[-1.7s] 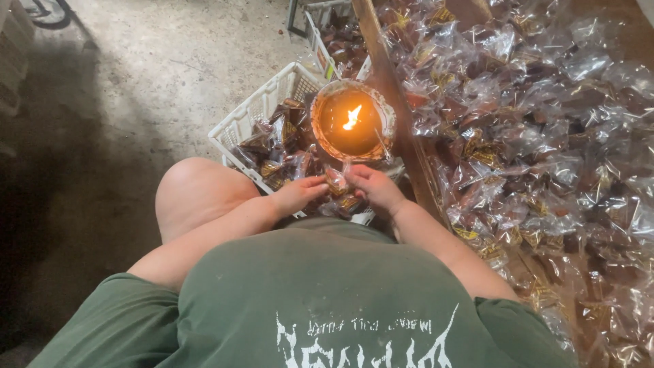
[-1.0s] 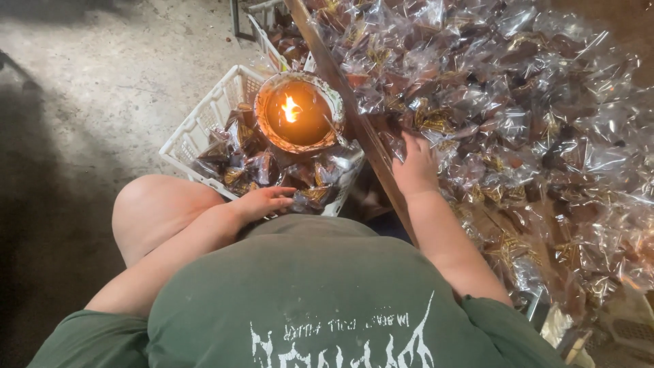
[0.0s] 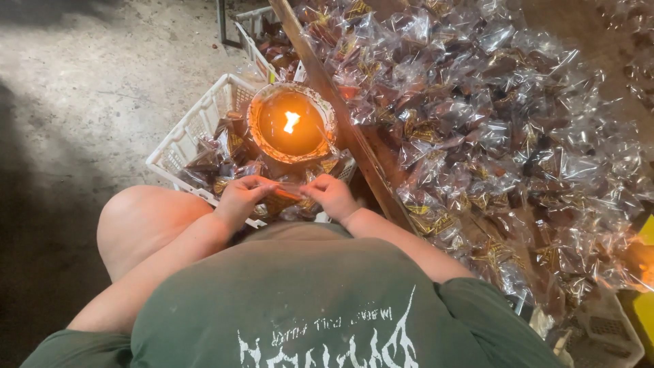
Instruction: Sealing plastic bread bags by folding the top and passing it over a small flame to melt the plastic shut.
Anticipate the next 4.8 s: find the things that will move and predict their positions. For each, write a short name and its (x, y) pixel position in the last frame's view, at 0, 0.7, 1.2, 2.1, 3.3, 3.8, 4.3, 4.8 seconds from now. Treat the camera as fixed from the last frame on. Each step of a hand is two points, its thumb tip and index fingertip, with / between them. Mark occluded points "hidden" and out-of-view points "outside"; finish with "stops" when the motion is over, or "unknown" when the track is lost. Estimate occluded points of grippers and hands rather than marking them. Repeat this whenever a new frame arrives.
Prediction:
clear plastic bag of bread: (288, 196) (287, 197) (298, 191) (304, 205) hidden hidden hidden hidden
clear plastic bag of bread: hidden hidden hidden hidden (300, 195) (297, 196) (293, 187) (297, 179)
left hand: (272, 186)/(272, 185) (291, 206)/(285, 182) (261, 167)/(269, 165) (250, 175)/(237, 179) (284, 198)/(283, 193) (284, 196)/(283, 177) (296, 205)/(290, 193) (289, 195)/(293, 200)
right hand: (303, 190)/(302, 190) (287, 185)/(283, 184) (299, 166)/(299, 167) (316, 177)/(323, 173) (313, 174)/(310, 156) (303, 187)/(303, 190) (285, 174)/(283, 176) (291, 149)/(291, 158)

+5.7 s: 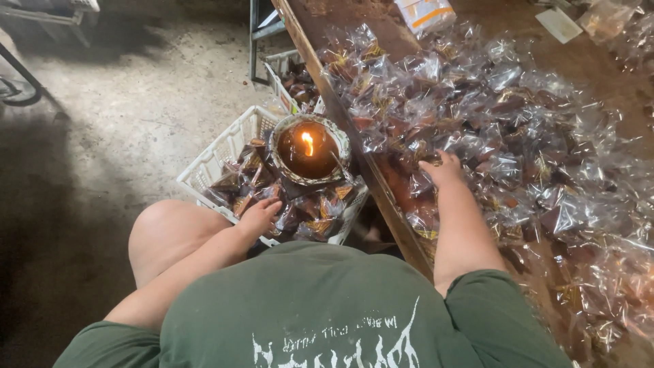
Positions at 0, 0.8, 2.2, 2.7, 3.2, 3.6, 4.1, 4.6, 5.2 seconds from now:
clear plastic bag of bread: hidden (430, 163) (305, 220) (303, 216) (313, 196) (310, 226) (317, 229) hidden hidden
clear plastic bag of bread: hidden hidden hidden hidden hidden hidden (413, 176) (404, 164) (308, 214)
left hand: (279, 201)/(276, 197) (286, 218)/(282, 222) (293, 214)/(290, 211) (305, 227)/(304, 213) (303, 222)/(301, 211) (301, 223)/(300, 211) (296, 228)/(293, 225) (300, 225)/(302, 218) (302, 228)/(296, 206)
right hand: (418, 164)/(436, 152) (423, 169)/(448, 155) (312, 211)/(312, 213) (306, 201)/(304, 189) (308, 164)/(312, 168) (314, 217)/(318, 224) (402, 186)/(403, 173) (394, 170)/(415, 159) (313, 217)/(318, 183)

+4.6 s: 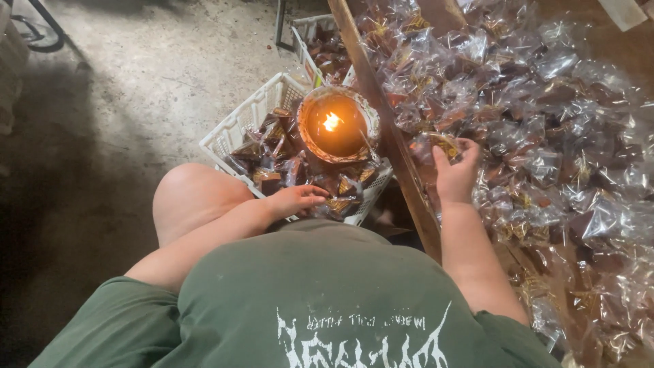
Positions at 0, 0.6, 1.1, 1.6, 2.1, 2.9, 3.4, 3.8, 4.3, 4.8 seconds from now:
clear plastic bag of bread: (440, 147) (333, 189) (338, 192) (328, 190) (329, 194) (340, 174) (344, 200) hidden hidden hidden
clear plastic bag of bread: hidden hidden hidden hidden hidden hidden hidden (425, 148) (337, 199) (332, 195)
left hand: (323, 199)/(325, 192) (325, 202)/(321, 179) (325, 199)/(322, 174) (319, 181)/(314, 173) (331, 204)/(332, 189) (319, 181)/(322, 183) (323, 190)/(325, 184) (319, 199)/(318, 189) (329, 206)/(333, 177) (325, 194)/(323, 188)
right hand: (429, 152)/(453, 142) (337, 192)/(346, 158) (353, 177)/(364, 158) (341, 183)/(342, 186) (328, 180)/(325, 180) (334, 139)/(336, 149) (357, 173)/(359, 179) (414, 154)/(430, 144) (341, 197)/(346, 157) (345, 175)/(346, 158)

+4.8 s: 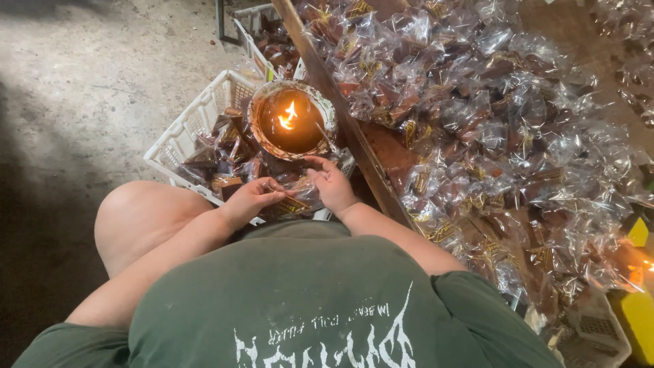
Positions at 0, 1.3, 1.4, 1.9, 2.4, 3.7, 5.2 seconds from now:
clear plastic bag of bread: (295, 196) (288, 199) (288, 202) (301, 180) (289, 185) (309, 189) hidden
clear plastic bag of bread: hidden hidden hidden hidden hidden (441, 151) (299, 193)
left hand: (287, 197)/(284, 190) (291, 210)/(288, 186) (290, 201)/(291, 175) (259, 165)/(262, 154) (283, 196)/(285, 204) (279, 204)/(275, 202) (281, 195)/(280, 178)
right hand: (304, 175)/(303, 157) (285, 188)/(284, 189) (283, 199)/(283, 197) (297, 155)/(298, 157) (291, 168)/(289, 169) (458, 157)/(463, 150) (315, 177)/(317, 171)

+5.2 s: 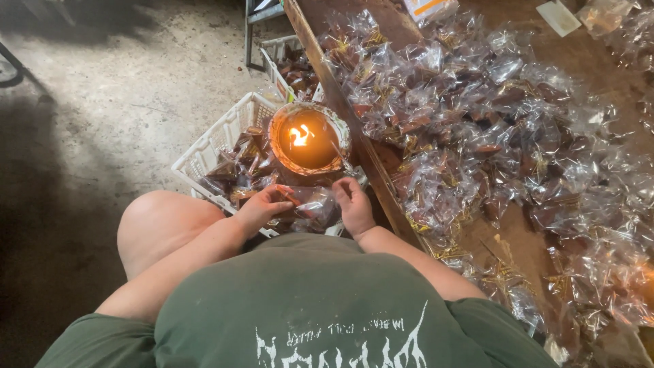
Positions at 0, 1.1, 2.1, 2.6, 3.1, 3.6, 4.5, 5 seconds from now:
clear plastic bag of bread: (312, 206) (302, 205) (297, 212) (320, 190) (304, 203) (321, 203) hidden hidden
clear plastic bag of bread: hidden hidden hidden hidden hidden (419, 172) (312, 208) (302, 213)
left hand: (294, 206)/(294, 191) (291, 201)/(289, 186) (296, 194)/(304, 192) (274, 178)/(284, 177) (298, 206)/(297, 199) (278, 201)/(276, 195) (299, 218)/(298, 189) (302, 210)/(299, 204)
right hand: (328, 191)/(330, 186) (313, 193)/(311, 196) (288, 211)/(286, 207) (312, 153)/(316, 155) (307, 201)/(308, 204) (406, 182)/(421, 172) (336, 182)/(332, 185) (309, 205)/(310, 195)

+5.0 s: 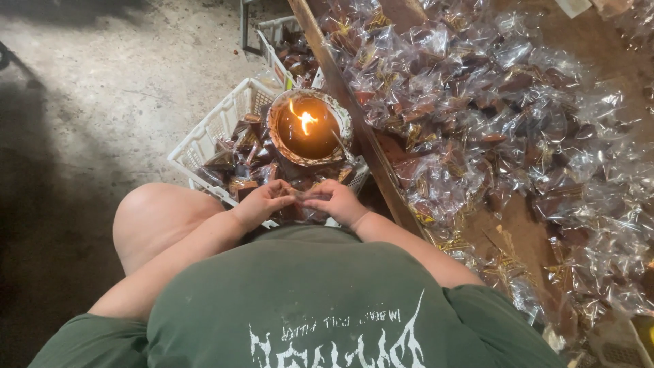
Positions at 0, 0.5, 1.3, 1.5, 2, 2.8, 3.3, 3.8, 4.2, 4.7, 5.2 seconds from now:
clear plastic bag of bread: (301, 203) (309, 202) (283, 195) (316, 180) (299, 176) (321, 195) (321, 195) (321, 195) hidden hidden hidden
clear plastic bag of bread: hidden hidden hidden hidden hidden hidden hidden (414, 153) (330, 179) (299, 194) (306, 197)
left hand: (301, 201)/(298, 194) (305, 218)/(303, 196) (267, 164)/(277, 161) (255, 162)/(267, 161) (292, 185)/(294, 176) (292, 206)/(296, 197) (293, 208)/(294, 201) (292, 209)/(292, 203) (302, 207)/(304, 190) (294, 203)/(294, 182) (293, 190)/(293, 184)
right hand: (309, 195)/(310, 185) (310, 183)/(311, 189) (292, 193)/(290, 196) (312, 158)/(313, 165) (300, 174)/(302, 183) (348, 179)/(350, 181) (405, 186)/(403, 158) (412, 155)/(413, 151) (353, 172)/(341, 169) (320, 189)/(320, 188) (323, 188)/(323, 191)

